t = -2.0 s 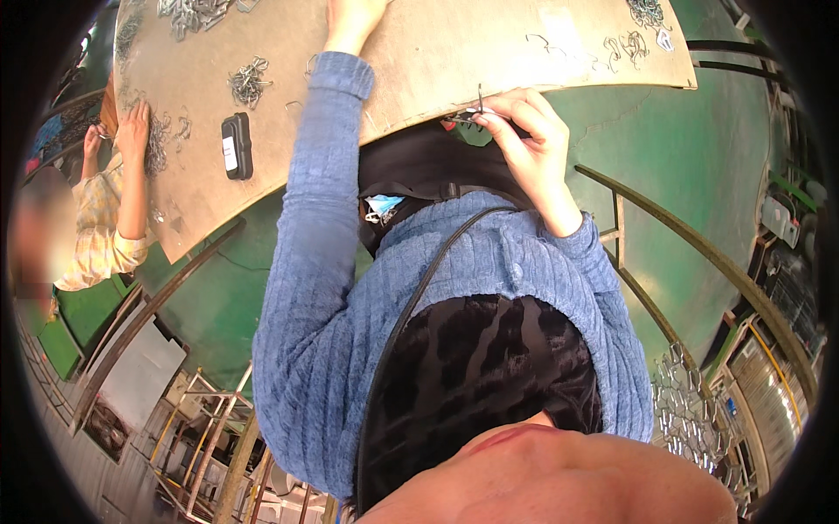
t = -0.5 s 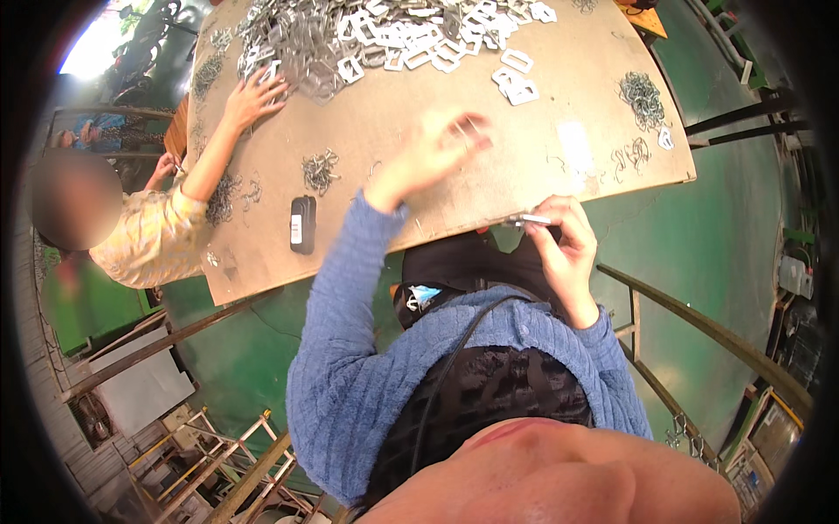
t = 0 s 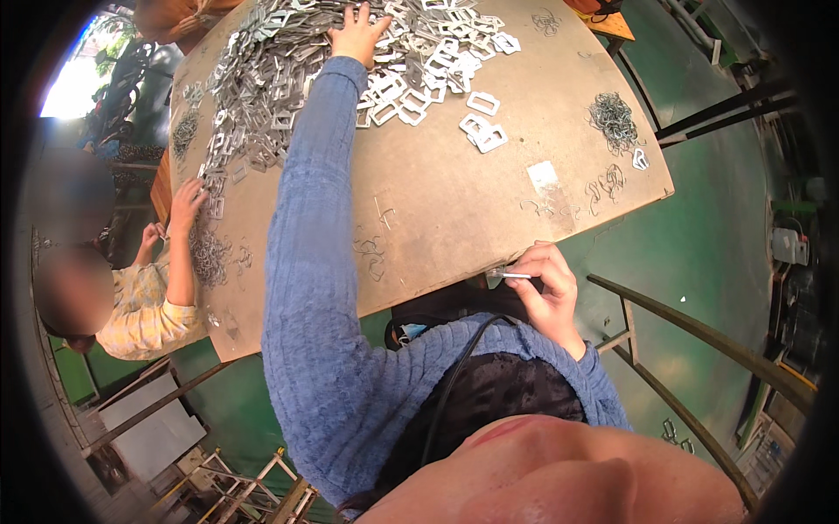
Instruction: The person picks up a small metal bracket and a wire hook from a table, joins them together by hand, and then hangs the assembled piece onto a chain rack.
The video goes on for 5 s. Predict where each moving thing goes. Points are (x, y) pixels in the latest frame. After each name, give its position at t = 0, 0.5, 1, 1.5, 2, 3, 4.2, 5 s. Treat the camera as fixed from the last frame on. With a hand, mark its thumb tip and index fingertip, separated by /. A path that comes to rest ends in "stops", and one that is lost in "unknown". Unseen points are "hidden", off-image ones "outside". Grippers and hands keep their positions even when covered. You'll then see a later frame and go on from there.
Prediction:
chain of metal brackets and hooks: (506, 275) (496, 296) (486, 300) (492, 306) (491, 312) (490, 311) (488, 335) (485, 334)
heap of metal brackets: (374, 55) (399, 89) (350, 92) (370, 90) (384, 128) hidden (375, 163) (375, 163)
left hand: (373, 49)/(383, 19) (404, 113)/(421, 79) (315, 55)/(308, 19) (310, 7)/outside (385, 97)/(406, 65) (412, 153)/(415, 120) (372, 217)/(366, 214) (343, 244)/(339, 237)
right hand: (506, 280)/(512, 272) (497, 300)/(503, 294) (484, 305)/(492, 297) (491, 310)/(499, 302) (490, 319)/(498, 312) (492, 318)/(496, 311) (490, 343)/(495, 334) (488, 339)/(492, 330)

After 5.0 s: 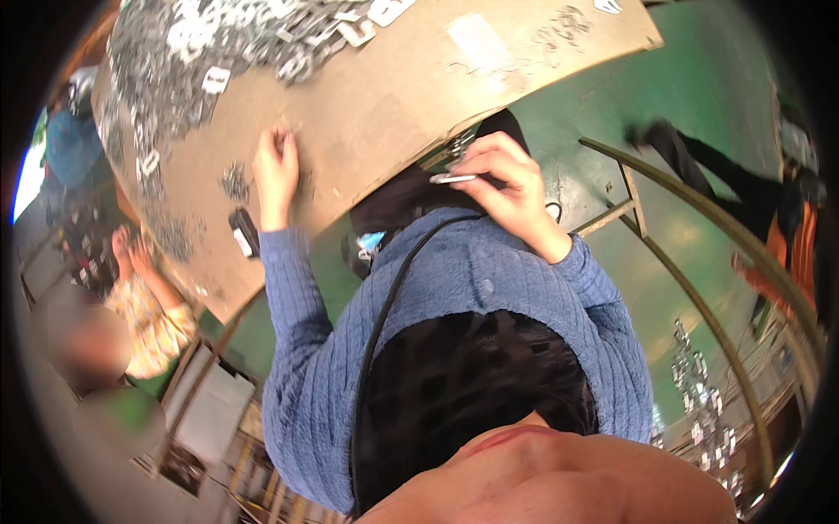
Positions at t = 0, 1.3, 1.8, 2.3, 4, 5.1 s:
chain of metal brackets and hooks: (452, 177) (452, 159) (442, 171) (441, 174) (435, 178) (423, 170)
bunch of wire hooks: (236, 182) (225, 192) (243, 174) (275, 168) (270, 192) (270, 192)
wire hook: hidden hidden hidden hidden (327, 139) (397, 173)
left hand: (291, 140)/(285, 135) (236, 191)/(208, 180) (238, 168)/(230, 157) (264, 150)/(246, 141) (331, 139)/(319, 142) (377, 162)/(362, 149)
right hand: (458, 183)/(458, 171) (463, 164)/(467, 157) (455, 177)/(456, 167) (459, 181)/(460, 172) (448, 182)/(450, 174) (424, 179)/(413, 164)

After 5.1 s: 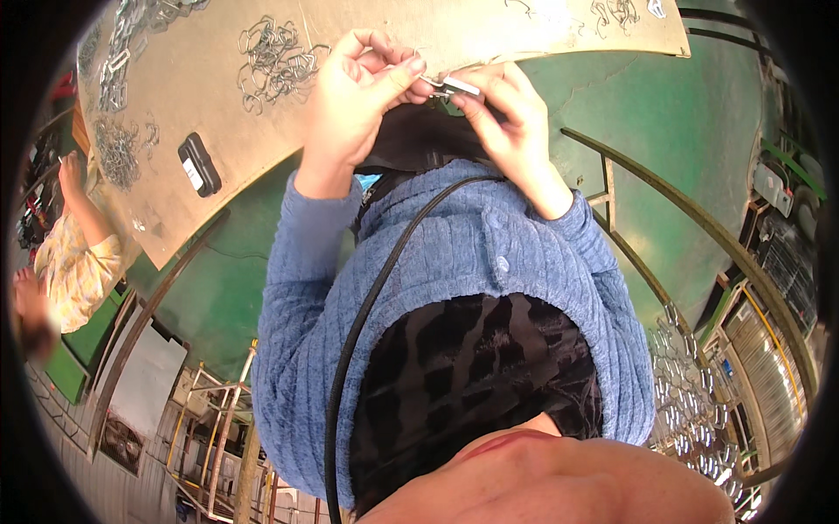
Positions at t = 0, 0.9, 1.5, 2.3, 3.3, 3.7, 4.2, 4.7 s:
chain of metal brackets and hooks: (456, 89) (459, 103) (468, 90) (447, 88) (469, 74) (463, 79) (464, 77) (474, 86)
wire hook: (430, 83) (452, 98) (459, 79) (441, 87) hidden hidden hidden hidden
flat metal bracket: hidden hidden (469, 38) (480, 76) (481, 70) (476, 73) (472, 74) (491, 78)
wire hook: hidden hidden hidden hidden (444, 48) (437, 58) (435, 56) (482, 59)
left hand: (411, 64)/(395, 49) (444, 123)/(420, 112) (449, 99)/(422, 97) (355, 82)/(346, 73) (436, 58)/(414, 44) (435, 61)/(407, 50) (429, 62)/(405, 54) (480, 64)/(455, 51)
right hand: (453, 100)/(449, 79) outside (466, 49)/(469, 31) (473, 88)/(474, 75) (474, 83)/(468, 58) (471, 83)/(466, 57) (463, 90)/(458, 65) (482, 84)/(478, 61)

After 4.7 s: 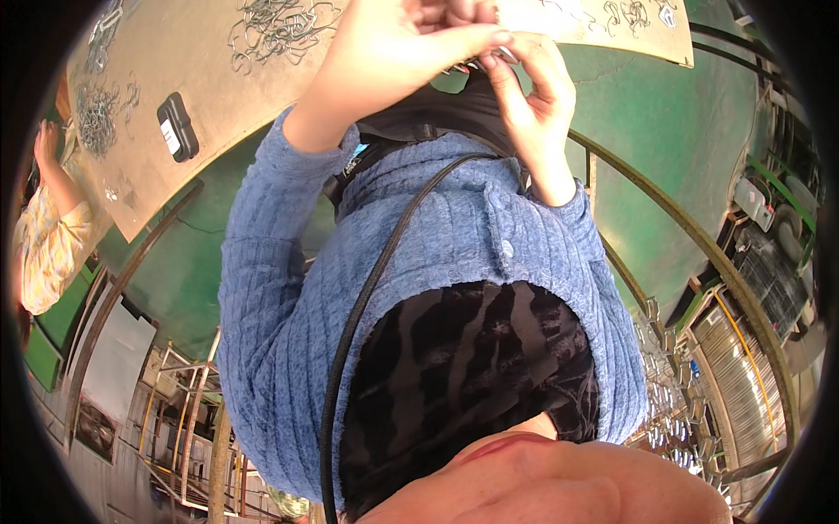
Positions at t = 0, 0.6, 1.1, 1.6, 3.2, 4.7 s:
chain of metal brackets and hooks: (480, 60) (498, 50) (650, 103) (740, 242) hidden hidden
wire hook: (497, 32) (565, 53) hidden hidden hidden hidden
left hand: (494, 36)/(470, 19) (539, 57)/(533, 22) (427, 5)/outside (431, 4)/outside outside (288, 35)/(287, 27)
right hand: (488, 59)/(489, 35) (527, 59)/(537, 49) unknown

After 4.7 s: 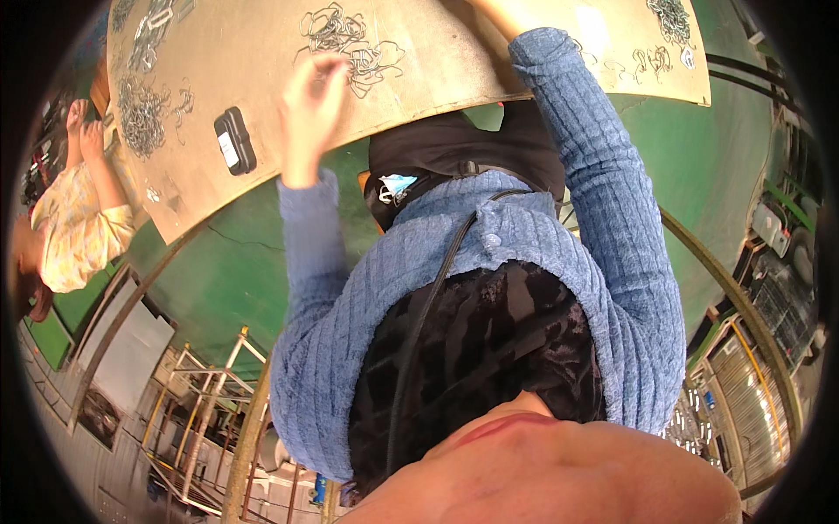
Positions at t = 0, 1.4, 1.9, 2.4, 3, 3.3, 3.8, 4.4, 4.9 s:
flat metal bracket: hidden hidden hidden hidden outside (477, 8) (442, 27) (466, 25) (479, 21)
left hand: (341, 67)/(341, 59) (65, 375)/(47, 370) unknown

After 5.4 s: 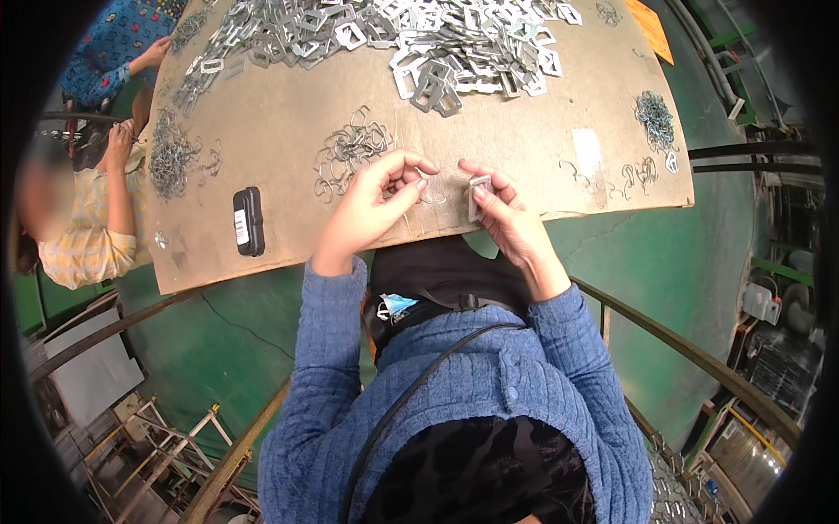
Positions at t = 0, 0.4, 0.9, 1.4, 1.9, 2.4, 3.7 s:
flat metal bracket: (478, 198) (464, 210) (465, 209) (462, 226) (484, 222) (490, 218) (477, 236)
wire hook: (430, 191) (445, 208) (444, 219) (442, 224) (461, 211) (482, 198) (473, 225)
flat metal bracket: hidden hidden hidden hidden (438, 89) (438, 91) (459, 204)
left hand: (423, 185)/(432, 172) (436, 200)/(447, 172) (437, 210)/(449, 177) (438, 211)/(450, 173) (463, 199)/(483, 169) (444, 104)/(430, 72) (460, 205)/(469, 164)
right hand: (477, 185)/(463, 165) (457, 216)/(454, 200) (464, 215)/(465, 201) (458, 234)/(451, 220) (470, 228)/(475, 218) (488, 217)/(489, 213) (480, 237)/(480, 230)

